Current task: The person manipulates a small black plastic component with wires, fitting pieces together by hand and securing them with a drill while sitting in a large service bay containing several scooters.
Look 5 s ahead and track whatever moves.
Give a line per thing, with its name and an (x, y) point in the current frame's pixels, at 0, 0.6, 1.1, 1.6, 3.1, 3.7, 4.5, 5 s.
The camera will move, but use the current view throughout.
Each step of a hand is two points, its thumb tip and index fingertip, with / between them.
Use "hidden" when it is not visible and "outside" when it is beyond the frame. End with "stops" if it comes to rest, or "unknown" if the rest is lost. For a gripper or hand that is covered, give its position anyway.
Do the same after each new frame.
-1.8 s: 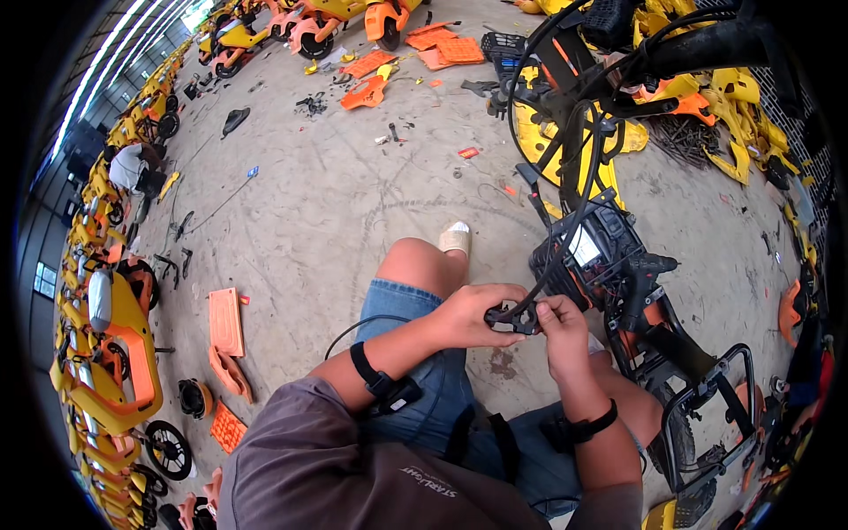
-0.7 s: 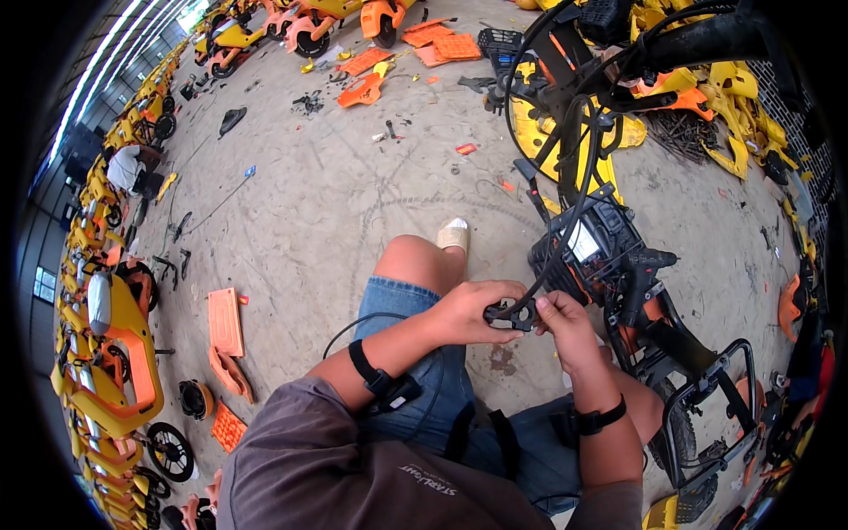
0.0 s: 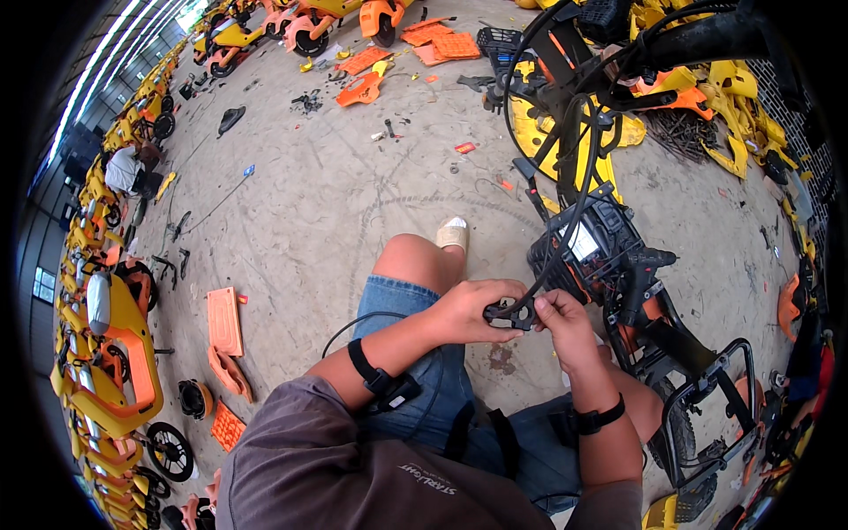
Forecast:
black brake lever assembly with clamp and cables: (513, 315) (513, 315) (513, 315) (509, 315) (508, 310) (507, 310) (500, 299) (501, 297)
left hand: (515, 337)/(523, 298) (515, 336)/(522, 300) (516, 336)/(523, 300) (512, 336)/(517, 301) (513, 332)/(516, 286) (511, 333)/(517, 293) (502, 318)/(503, 282) (500, 314)/(503, 278)

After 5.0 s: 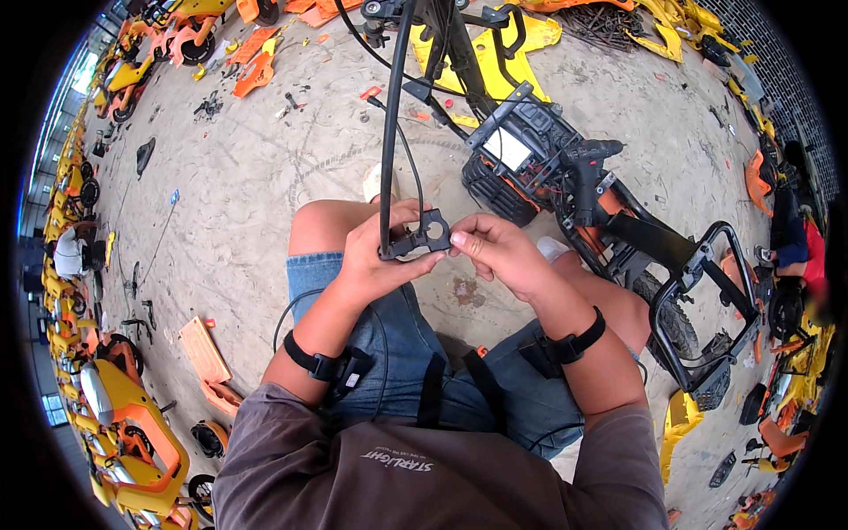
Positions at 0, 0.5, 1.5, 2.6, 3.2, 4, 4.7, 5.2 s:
black brake lever assembly with clamp and cables: (424, 237) (424, 237) (426, 240) (438, 237) (445, 236) (428, 240) (429, 240) (422, 243)
left hand: (431, 255)/(417, 215) (434, 257)/(419, 219) (435, 261)/(421, 223) (451, 259)/(437, 213) (450, 257)/(433, 219) (437, 261)/(422, 222) stops
right hand: (456, 235)/(454, 244) (453, 245)/(456, 242) (454, 242)/(456, 247) (466, 231)/(470, 245) (469, 231)/(472, 246) (456, 242)/(458, 254) (460, 251)/(463, 244) (455, 249)/(456, 238)

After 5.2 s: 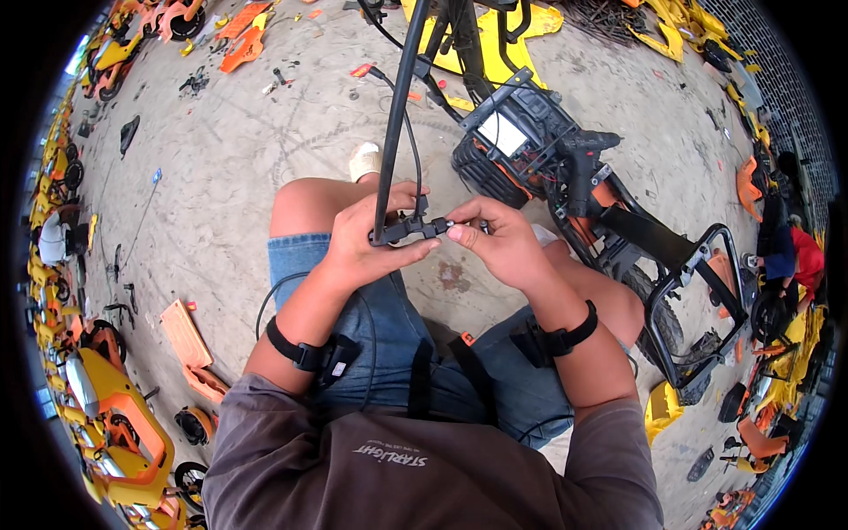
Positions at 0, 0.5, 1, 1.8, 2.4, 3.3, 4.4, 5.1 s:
black brake lever assembly with clamp and cables: (415, 228) (416, 228) (431, 231) (443, 224) (459, 205) (452, 216) (448, 232) (454, 230)
left hand: (426, 245)/(412, 204) (429, 247)/(416, 207) (442, 251)/(428, 201) (454, 249)/(440, 178) (482, 310)/(456, 235) (468, 258)/(449, 205) (456, 256)/(448, 227) (463, 251)/(454, 226)
right hand: (449, 235)/(450, 224) (449, 222)/(446, 217) (458, 201)/(452, 206) (472, 198)/(468, 197) (481, 187)/(482, 192) (482, 196)/(486, 194) (482, 206)/(473, 216) (485, 201)/(476, 210)

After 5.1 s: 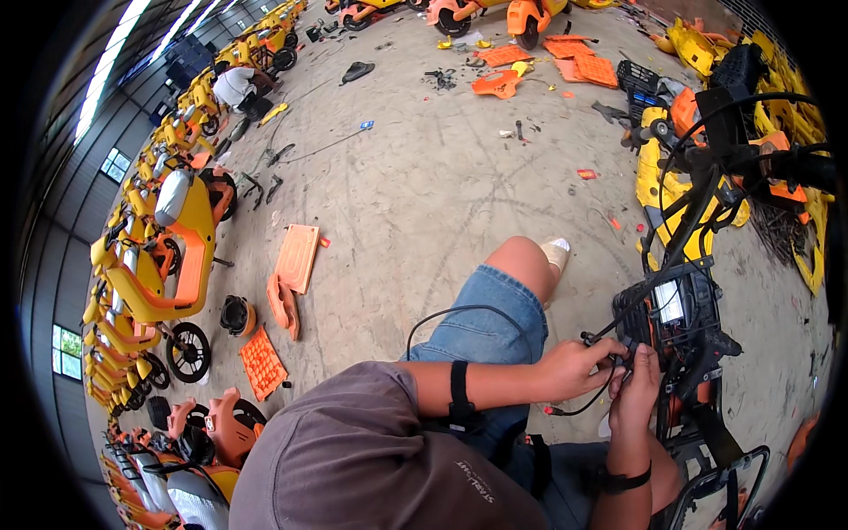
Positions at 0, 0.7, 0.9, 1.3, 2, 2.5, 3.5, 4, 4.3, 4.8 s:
black brake lever assembly with clamp and cables: (615, 354) (608, 348) (608, 347) (598, 341) (598, 341) (600, 342) stops
left hand: (613, 372)/(620, 351) (605, 344)/(611, 337) (606, 350)/(613, 327) (597, 330)/(602, 324) (595, 363)/(596, 333) (597, 364)/(597, 334) (599, 368)/(600, 338) stops
right hand: (645, 347)/(634, 349) (635, 342)/(622, 345) (634, 343)/(622, 348) (622, 344)/(616, 345) (619, 340)/(622, 341) (621, 337)/(618, 342) (627, 346)/(627, 346) stops

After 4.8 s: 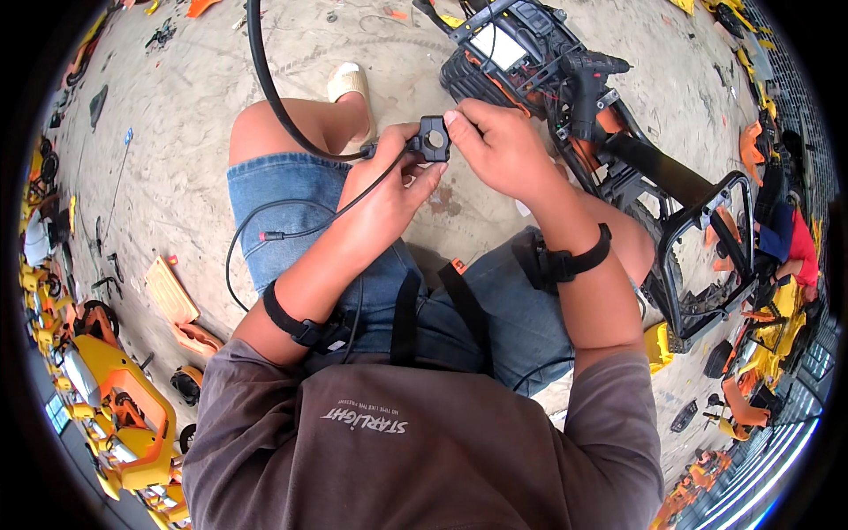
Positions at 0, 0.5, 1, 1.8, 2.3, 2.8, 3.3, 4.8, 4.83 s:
black brake lever assembly with clamp and cables: (425, 142) (425, 137) (424, 136) (317, 90) (310, 98) (303, 102) (311, 101) (332, 95) (333, 94)
left hand: (442, 171)/(415, 133) (442, 167)/(414, 129) (442, 167)/(415, 130) (332, 111)/(307, 87) (328, 110)/(299, 93) (327, 115)/(286, 97) (335, 116)/(295, 97) (352, 110)/(323, 93) (353, 109)/(323, 93)
right hand: (448, 118)/(463, 128) (459, 110)/(466, 118) (448, 104)/(461, 123) (448, 209)/(449, 211) (438, 209)/(444, 207) (438, 210)/(443, 207) (438, 209)/(446, 205) (471, 178)/(474, 194) (471, 178)/(474, 194)

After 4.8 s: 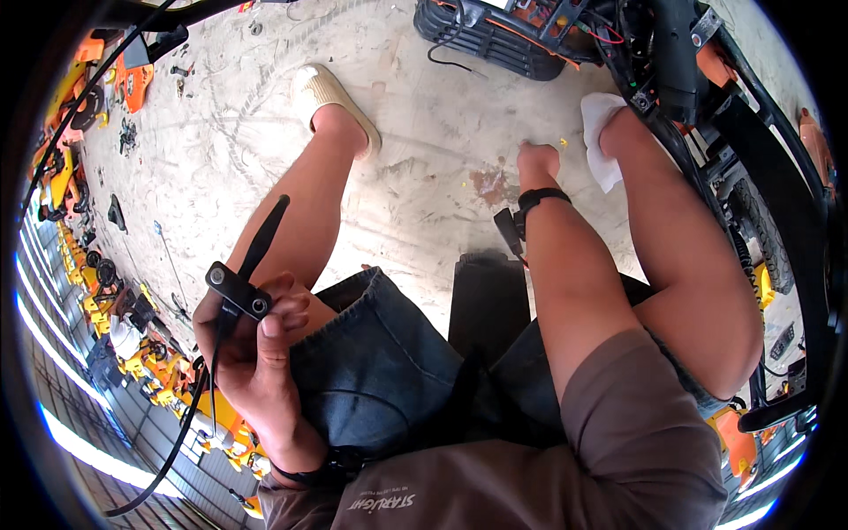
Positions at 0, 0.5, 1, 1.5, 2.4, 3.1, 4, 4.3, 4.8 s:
black brake lever assembly with clamp and cables: (237, 293) (244, 291) (248, 251) (237, 246) (412, 330) (435, 346) (508, 368) (510, 382) (339, 399)
left hand: (269, 311)/(231, 280) (276, 312)/(232, 278) (278, 302)/(238, 266) (271, 267)/(235, 227) (466, 365)/(409, 304) (481, 388)/(424, 310) (539, 407)/(492, 334) (541, 419)/(493, 343) (397, 433)/(332, 355)
right hand: (522, 140)/(532, 156) (513, 103)/(515, 110) (521, 153)/(521, 157) (449, 158)/(461, 107) unknown

